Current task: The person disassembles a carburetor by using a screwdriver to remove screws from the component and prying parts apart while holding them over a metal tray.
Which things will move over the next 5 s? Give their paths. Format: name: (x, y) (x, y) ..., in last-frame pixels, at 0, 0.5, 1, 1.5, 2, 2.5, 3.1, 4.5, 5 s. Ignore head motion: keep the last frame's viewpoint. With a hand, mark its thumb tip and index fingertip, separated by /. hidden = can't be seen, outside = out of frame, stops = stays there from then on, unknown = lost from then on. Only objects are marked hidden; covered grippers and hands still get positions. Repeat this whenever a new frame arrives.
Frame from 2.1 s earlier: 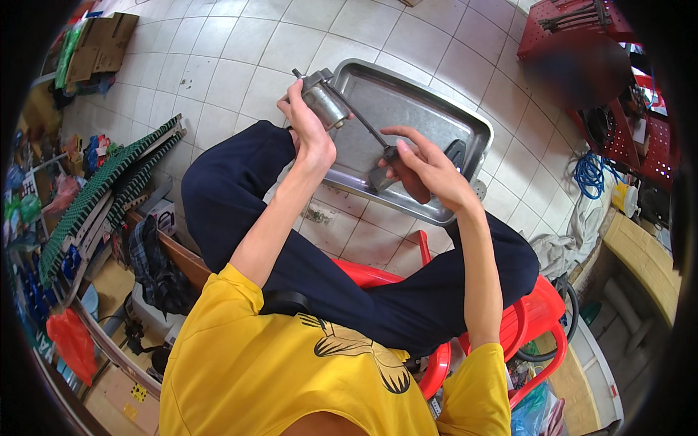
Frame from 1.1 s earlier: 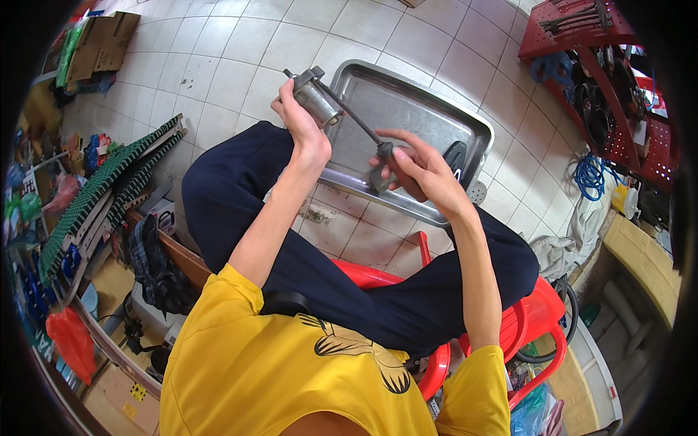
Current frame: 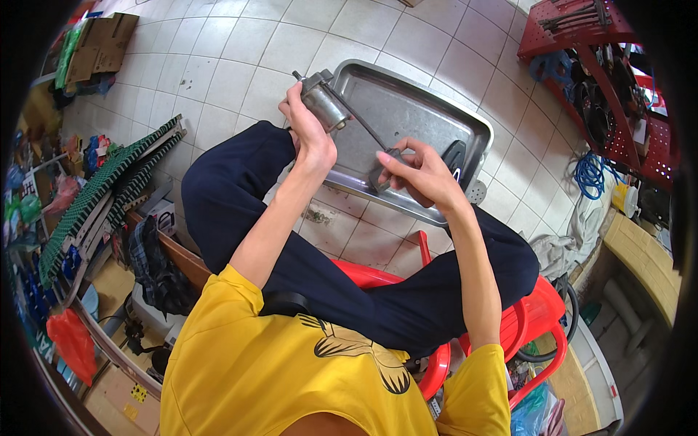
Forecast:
left hand: (295, 84)/(308, 89) (292, 84)/(301, 89) (295, 83)/(305, 89) (296, 82)/(304, 88) (298, 88)/(317, 88) (299, 88)/(328, 88) (299, 87)/(312, 90) (311, 86)/(320, 88) (301, 90)/(325, 87)
right hand: (381, 155)/(387, 164) (394, 148)/(387, 143) (379, 154)/(379, 167) (389, 150)/(386, 141) (381, 154)/(370, 155) (368, 171)/(373, 169) (375, 173)/(378, 155) (376, 171)/(379, 148) (374, 175)/(374, 149)

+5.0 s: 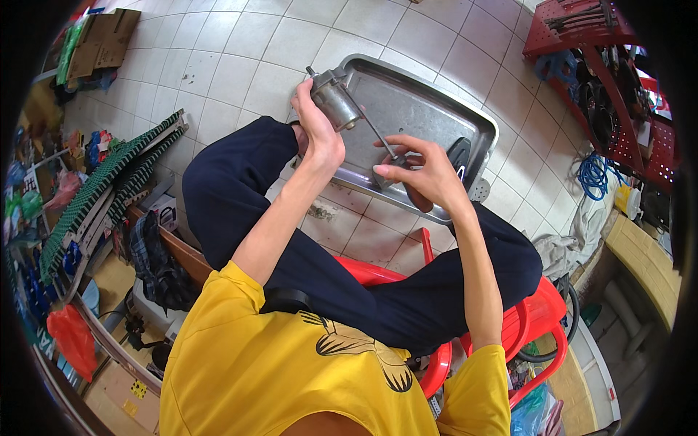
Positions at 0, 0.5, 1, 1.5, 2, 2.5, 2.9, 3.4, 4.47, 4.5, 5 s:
long screwdriver with red and black handle: (389, 150) (386, 152) (376, 151) (387, 154) (382, 158) (376, 162) (383, 146) (377, 153) stops
left hand: (303, 84)/(327, 81) (304, 82)/(335, 81) (302, 78)/(315, 86) (304, 82)/(337, 81) (305, 81)/(337, 79) (303, 82)/(336, 79) (295, 80)/(328, 76) (297, 79)/(313, 85) stops
right hand: (377, 171)/(378, 145) (372, 174)/(375, 149) (372, 163)/(366, 144) (370, 168)/(375, 137) (384, 167)/(369, 131) (387, 168)/(367, 139) (390, 150)/(373, 154) (381, 161)/(374, 163) (376, 158)/(375, 158) (376, 156)/(373, 158) (372, 166)/(379, 155)

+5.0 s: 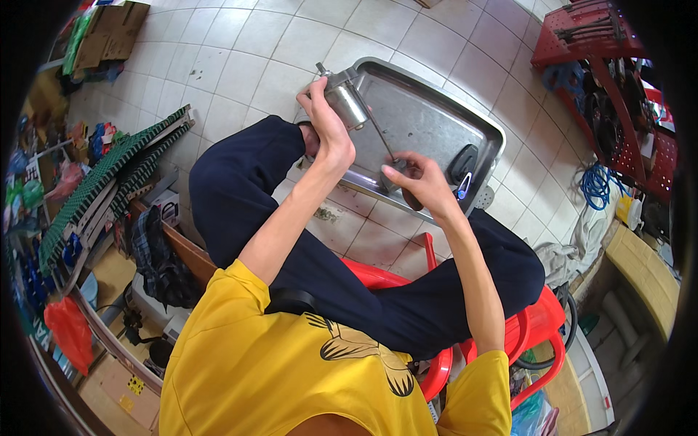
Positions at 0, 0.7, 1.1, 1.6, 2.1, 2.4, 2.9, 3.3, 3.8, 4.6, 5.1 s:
silver cylindrical metal motor component: (346, 102) (348, 104) (356, 108) (367, 116) (361, 107) (356, 106) (358, 108) (360, 107) (360, 107) (354, 102) (352, 105)
long screwdriver with red and black handle: (392, 156) (396, 156) (400, 160) (426, 140) (431, 135) (429, 142) (420, 150) (420, 150) (421, 150) (418, 145) (411, 150)
left hand: (315, 81)/(330, 84) (324, 82)/(328, 85) (328, 84)/(347, 85) (347, 89)/(349, 94) (333, 81)/(361, 92) (325, 81)/(355, 94) (328, 82)/(356, 94) (331, 81)/(355, 95) (333, 80)/(344, 98) (329, 77)/(327, 92) (327, 81)/(326, 92)
right hand: (383, 170)/(389, 159) (383, 173)/(397, 164) (389, 183)/(410, 166) (407, 153)/(416, 148) (426, 150)/(424, 137) (435, 154)/(429, 151) (427, 157)/(420, 160) (426, 157)/(421, 160) (426, 159)/(421, 161) (418, 157)/(424, 140) (411, 156)/(417, 146)

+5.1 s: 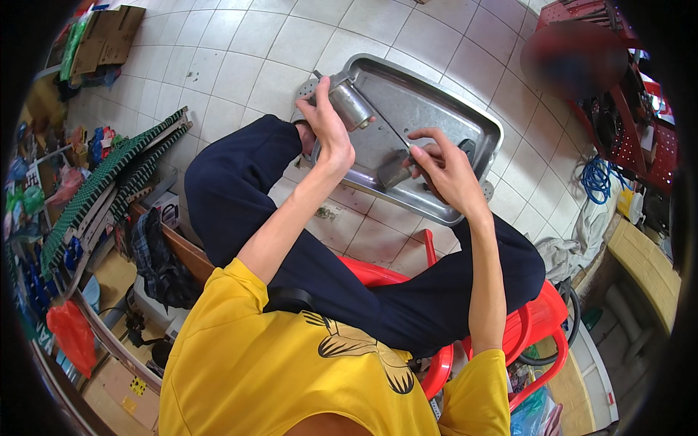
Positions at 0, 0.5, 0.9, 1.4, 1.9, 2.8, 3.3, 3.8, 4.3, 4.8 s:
long screwdriver with red and black handle: (408, 146) (406, 149) (403, 147) (399, 143) (399, 146) (405, 151) (405, 147) (417, 153) (426, 152) (423, 152)
left hand: (322, 79)/(322, 90) (320, 78)/(319, 88) (314, 76)/(318, 86) (308, 76)/(311, 84) (309, 77)/(313, 84) (316, 80)/(319, 91) (319, 78)/(318, 89) (328, 80)/(327, 88) (330, 81)/(332, 89) (331, 81)/(339, 91)
right hand: (407, 152)/(414, 142) (399, 156)/(400, 154) (396, 160)/(410, 142) (407, 139)/(395, 146) (395, 160)/(407, 144) (402, 155)/(399, 156) (403, 169)/(411, 145) (413, 174)/(418, 158) stops

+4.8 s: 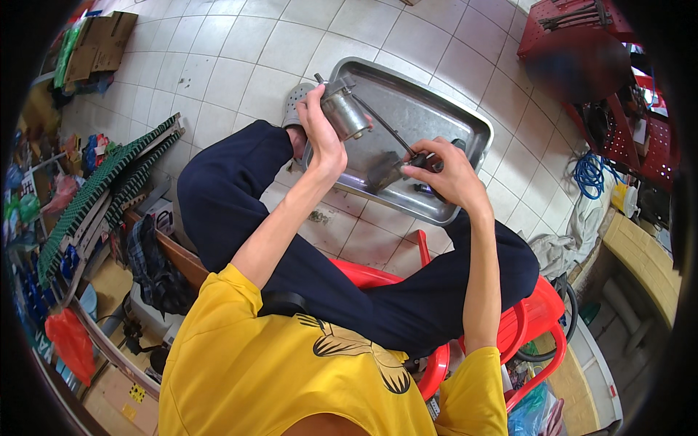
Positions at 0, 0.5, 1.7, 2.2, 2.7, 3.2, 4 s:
silver cylindrical metal motor component: (344, 110) (344, 111) (340, 109) (330, 106) (330, 107) (334, 108) (335, 108)
long screwdriver with red and black handle: (411, 153) (410, 152) (405, 153) (392, 149) (395, 151) (398, 152) (403, 151)
left hand: (318, 85)/(327, 95) (317, 85)/(327, 96) (311, 85)/(318, 92) (302, 87)/(309, 95) (301, 87)/(310, 94) (306, 86)/(316, 91) (306, 87)/(323, 93)
right hand: (404, 171)/(411, 156) (403, 171)/(409, 156) (396, 168)/(404, 155) (387, 163)/(393, 152) (392, 164)/(406, 135) (393, 162)/(403, 154) (393, 160)/(404, 158)

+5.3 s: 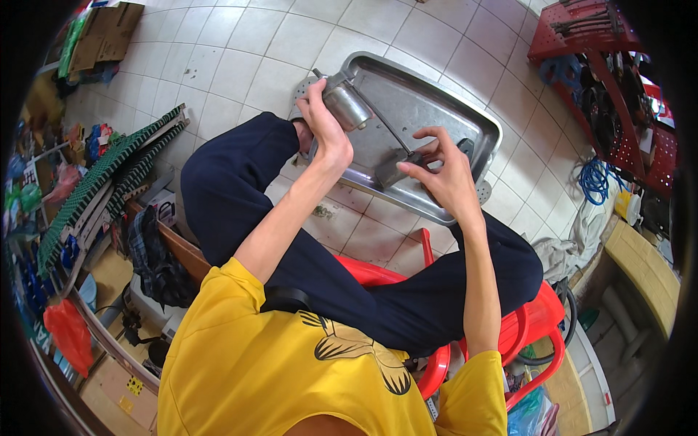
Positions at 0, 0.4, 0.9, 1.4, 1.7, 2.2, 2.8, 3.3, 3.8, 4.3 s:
silver cylindrical metal motor component: (346, 104) (352, 110) (369, 121) (390, 147) (379, 136) (381, 130) (375, 118) (372, 117) (361, 112) (360, 106)
long screwdriver with red and black handle: (408, 152) (421, 150) (444, 125) (433, 126) (430, 126) (441, 125) (442, 109) (438, 106) (439, 105) (408, 151)
left hand: (317, 79)/(321, 87) (325, 84)/(328, 92) (349, 95)/(347, 102) (378, 119)/(371, 122) (367, 110)/(360, 114) (383, 100)/(386, 111) (348, 78)/(395, 94) (353, 77)/(391, 94) (337, 79)/(373, 92) (331, 74)/(352, 85)
right hand: (402, 162)/(417, 138) (418, 169)/(426, 151) (423, 138)/(435, 135) (401, 139)/(422, 133) (404, 142)/(424, 133) (419, 131)/(436, 127) (445, 114)/(435, 104) (456, 113)/(438, 106) (441, 122)/(428, 111) (413, 166)/(412, 157)

